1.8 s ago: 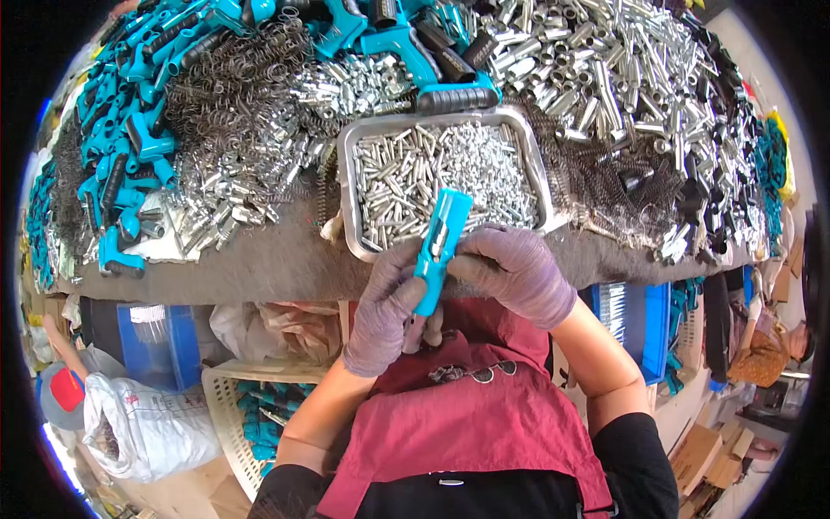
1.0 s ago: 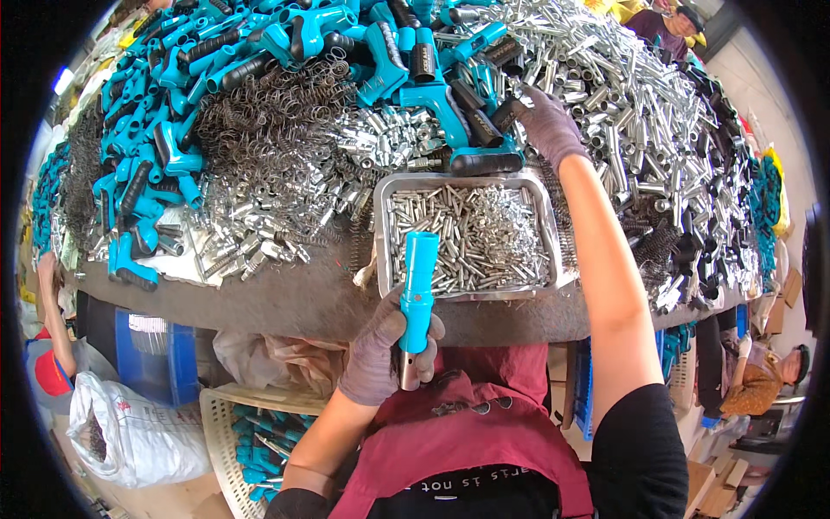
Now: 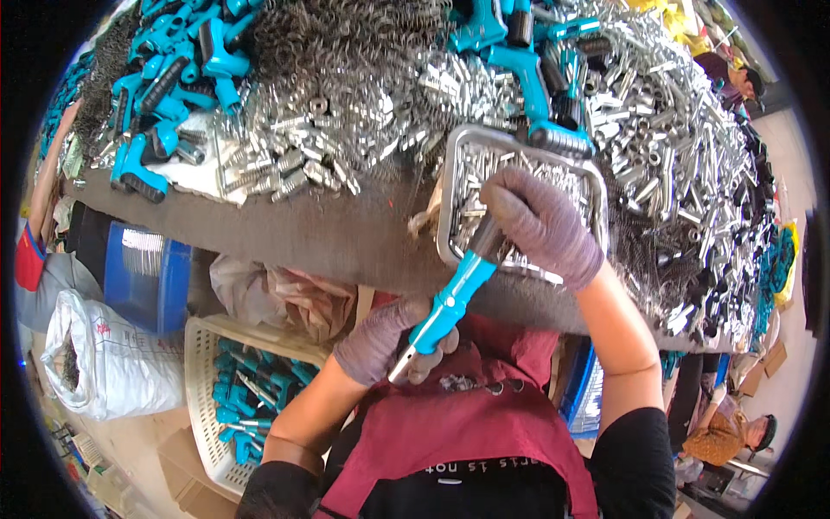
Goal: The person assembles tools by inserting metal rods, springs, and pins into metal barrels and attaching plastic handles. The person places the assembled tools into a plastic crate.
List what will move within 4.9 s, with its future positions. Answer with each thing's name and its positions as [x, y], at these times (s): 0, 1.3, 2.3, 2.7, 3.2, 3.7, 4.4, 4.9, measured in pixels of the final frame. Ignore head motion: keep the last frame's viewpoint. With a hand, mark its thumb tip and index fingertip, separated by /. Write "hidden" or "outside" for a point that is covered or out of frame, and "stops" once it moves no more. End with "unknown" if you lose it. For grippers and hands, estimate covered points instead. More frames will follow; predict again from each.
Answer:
teal barrel housing with metal tube: [449, 306] [350, 289] [423, 244] [418, 239] [425, 253] [428, 260] [449, 301] [450, 319]
black ribbed grip sleeve: [490, 235] [366, 254] [462, 227] [462, 225] [466, 247] [475, 257] [490, 287] [484, 297]
teal pistol-grip handle: [525, 73] [525, 73] [542, 74] [641, 161] [586, 254] [585, 264] [600, 271] [582, 252]
left hand: [418, 301]/[452, 323] [362, 294]/[358, 251] [449, 259]/[428, 207] [449, 261]/[434, 216] [457, 282]/[449, 234] [440, 277]/[446, 239] [471, 319]/[477, 267] [479, 345]/[470, 336]
right hand: [491, 200]/[486, 202] [438, 186]/[425, 179] [527, 80]/[540, 77] [629, 191]/[612, 124] [575, 266]/[571, 228] [567, 293]/[570, 243] [649, 245]/[608, 205] [671, 251]/[599, 210]

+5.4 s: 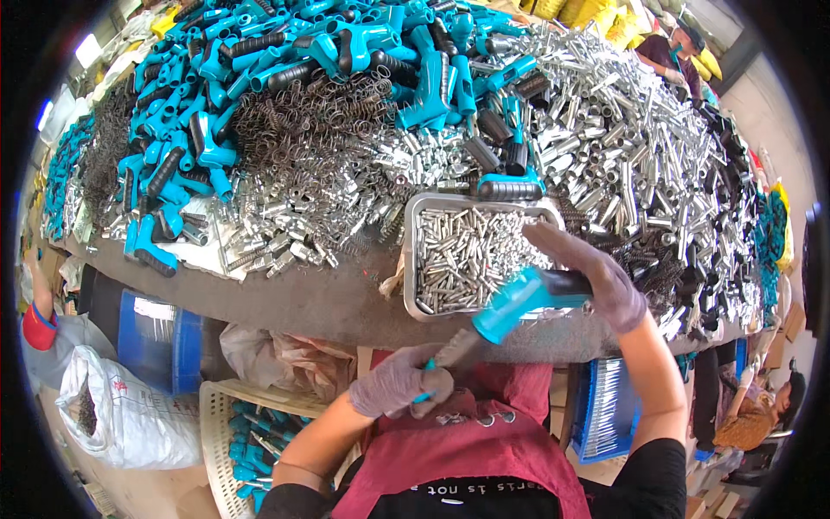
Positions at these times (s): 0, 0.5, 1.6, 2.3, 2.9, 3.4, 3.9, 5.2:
teal barrel housing with metal tube: [429, 374] [464, 388] [434, 332] [517, 355] [514, 356] [513, 358] stops
black ribbed grip sleeve: [456, 350] [492, 374] hidden hidden hidden hidden hidden hidden
teal pistol-grip handle: [529, 293] [551, 340] hidden hidden hidden hidden hidden hidden
silver metal nozzle: hidden hidden [457, 183] [578, 327] [581, 334] [572, 338] [573, 346] [563, 348]
left hand: [448, 379]/[459, 379] [473, 389]/[467, 358] [455, 346]/[442, 309] [541, 366]/[537, 334] [538, 370]/[539, 337] [537, 374]/[536, 348] [540, 376]/[537, 347] [534, 380]/[536, 352]
right hand: [607, 274]/[540, 226] [549, 338]/[517, 271] [463, 184]/[459, 179] [576, 346]/[577, 319] [577, 355]/[580, 326] [571, 355]/[576, 322] [576, 361]/[572, 332] [558, 360]/[575, 344]

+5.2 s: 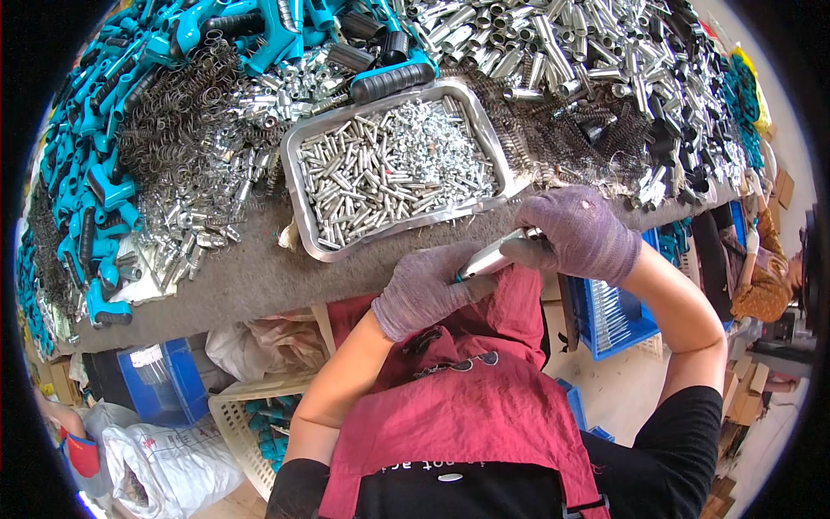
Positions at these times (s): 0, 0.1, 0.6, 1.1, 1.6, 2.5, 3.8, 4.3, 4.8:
teal barrel housing with metal tube: [463, 274] [463, 280] [384, 302] [430, 308] hidden hidden hidden [332, 311] [277, 463]
black ribbed grip sleeve: hidden hidden [423, 300] [440, 314] hidden hidden hidden [369, 306] [304, 463]
teal pistol-grip handle: hidden hidden [484, 294] [479, 323] [458, 302] hidden hidden [419, 304] [337, 471]
silver metal nozzle: [516, 240] [518, 243] [336, 302] hidden hidden hidden hidden [307, 316] [249, 462]
left hand: [493, 288]/[489, 253] [495, 286]/[491, 253] [354, 293]/[362, 287] [415, 297]/[431, 301] [460, 320]/[454, 300] [437, 273]/[430, 245] [436, 290]/[451, 285] [284, 298]/[299, 288] [286, 455]/[288, 451]
right hand: [514, 258]/[530, 232] [507, 252]/[527, 229] [486, 385]/[469, 332] [478, 351]/[469, 307] [461, 316]/[457, 289] [430, 273]/[428, 252] [389, 308]/[389, 293] [404, 306]/[407, 294] [354, 365]/[338, 349]

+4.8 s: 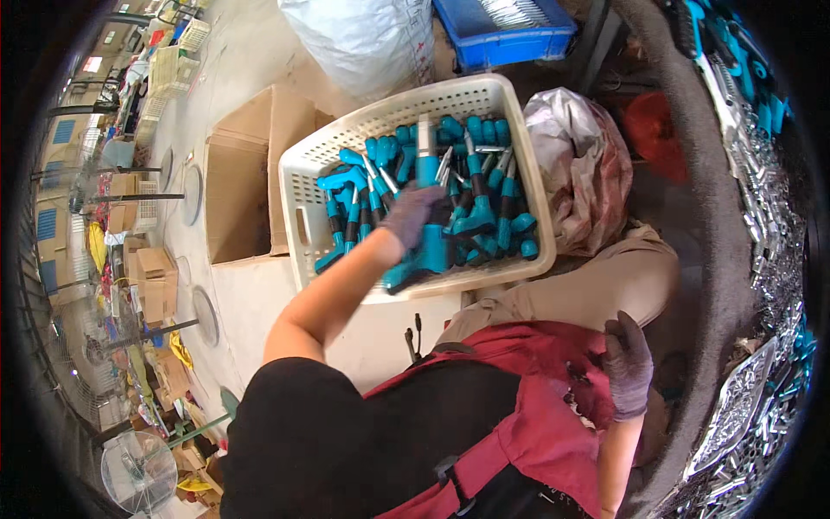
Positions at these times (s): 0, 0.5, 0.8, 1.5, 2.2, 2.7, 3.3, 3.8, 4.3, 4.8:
teal barrel housing with metal tube: [427, 169] [338, 235] hidden hidden hidden hidden hidden hidden hidden hidden
black ribbed grip sleeve: [432, 211] [333, 207] hidden hidden hidden hidden hidden hidden hidden hidden
teal pistol-grip handle: [423, 259] [331, 167] hidden hidden hidden hidden hidden hidden hidden hidden
silver metal nozzle: [424, 125] [349, 274] hidden hidden hidden hidden hidden hidden hidden hidden
long metal barrel tube: hidden hidden hidden hidden [716, 512] [715, 478] [779, 245] [759, 231] [725, 270] [753, 310]
short metal sleeve: hidden hidden hidden hidden hidden [727, 467] [777, 261] [760, 227] [743, 240] [773, 293]
left hand: [445, 188]/[446, 189] [332, 216]/[340, 214] [350, 202]/[350, 187] [682, 401]/[678, 384] [730, 458]/[735, 444] [723, 471]/[726, 462] [778, 258]/[780, 256] [757, 221]/[760, 222] [732, 275]/[724, 269] [755, 329]/[750, 319]
right hand: [607, 340]/[617, 319] [596, 340]/[603, 320] [587, 355]/[604, 338] [761, 415]/[755, 420] unknown

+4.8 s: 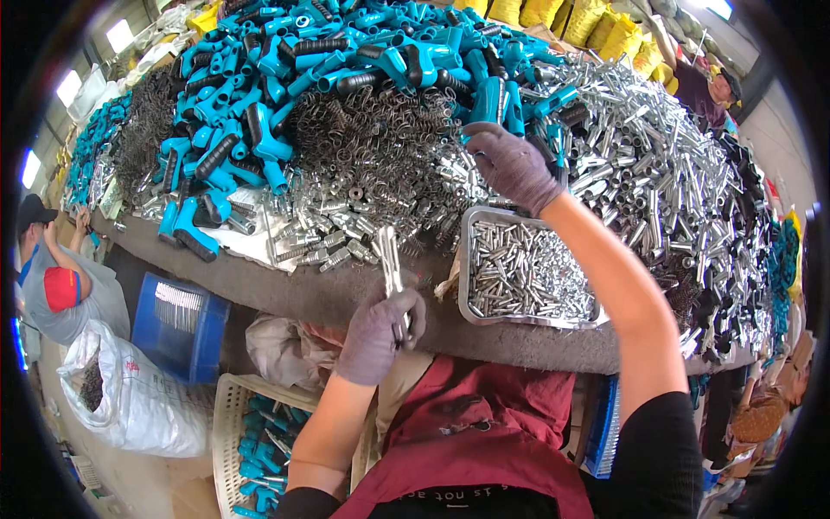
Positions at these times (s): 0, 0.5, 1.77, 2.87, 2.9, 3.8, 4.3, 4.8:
long metal barrel tube: [394, 288] [424, 241] [433, 129] [434, 151] [433, 153] [432, 157] [428, 155] [437, 152]
short metal sleeve: [388, 249] [418, 210] [425, 114] [417, 125] [417, 126] [416, 132] [413, 132] [422, 132]
left hand: [408, 293]/[413, 280] [440, 256]/[446, 249] [458, 132]/[456, 133] [463, 142]/[445, 141] [464, 142]/[446, 140] [459, 155]/[445, 149] [454, 148]/[445, 148] [471, 151]/[452, 149]
right hand: [477, 157]/[467, 139] [447, 162]/[444, 151] [481, 146]/[471, 138] [488, 173]/[487, 172] [488, 177]/[488, 172] [492, 164]/[466, 183] [486, 185]/[484, 170] [511, 159]/[495, 179]

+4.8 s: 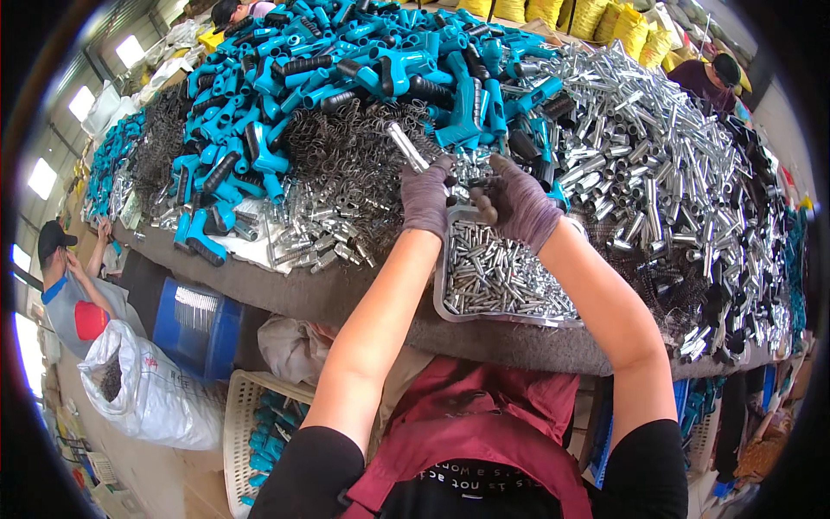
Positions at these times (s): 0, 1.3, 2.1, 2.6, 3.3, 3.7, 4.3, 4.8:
long metal barrel tube: [418, 158] [530, 387] [535, 383] [534, 376] [486, 335] [492, 333] stops
short metal sleeve: [402, 140] [545, 382] [547, 373] [548, 365] [500, 309] [507, 308] stops
coil spring: hidden [547, 381] [550, 371] [551, 362] [498, 314] [505, 312] stops
thin metal rod: hidden hidden hidden [627, 430] [527, 331] [533, 332] [539, 332] [553, 329]
left hand: [450, 154]/[433, 154] [523, 398]/[528, 382] [539, 389]/[528, 375] [533, 388]/[532, 380] [497, 357]/[491, 325] [501, 357]/[502, 328] [505, 357]/[499, 326] [505, 348]/[499, 332]
right hand: [492, 159]/[477, 180] [580, 409]/[582, 392] [608, 469]/[606, 469] [622, 439]/[621, 439] [550, 311]/[527, 321] [545, 312]/[531, 322] [546, 319]/[536, 324] [579, 306]/[560, 312]

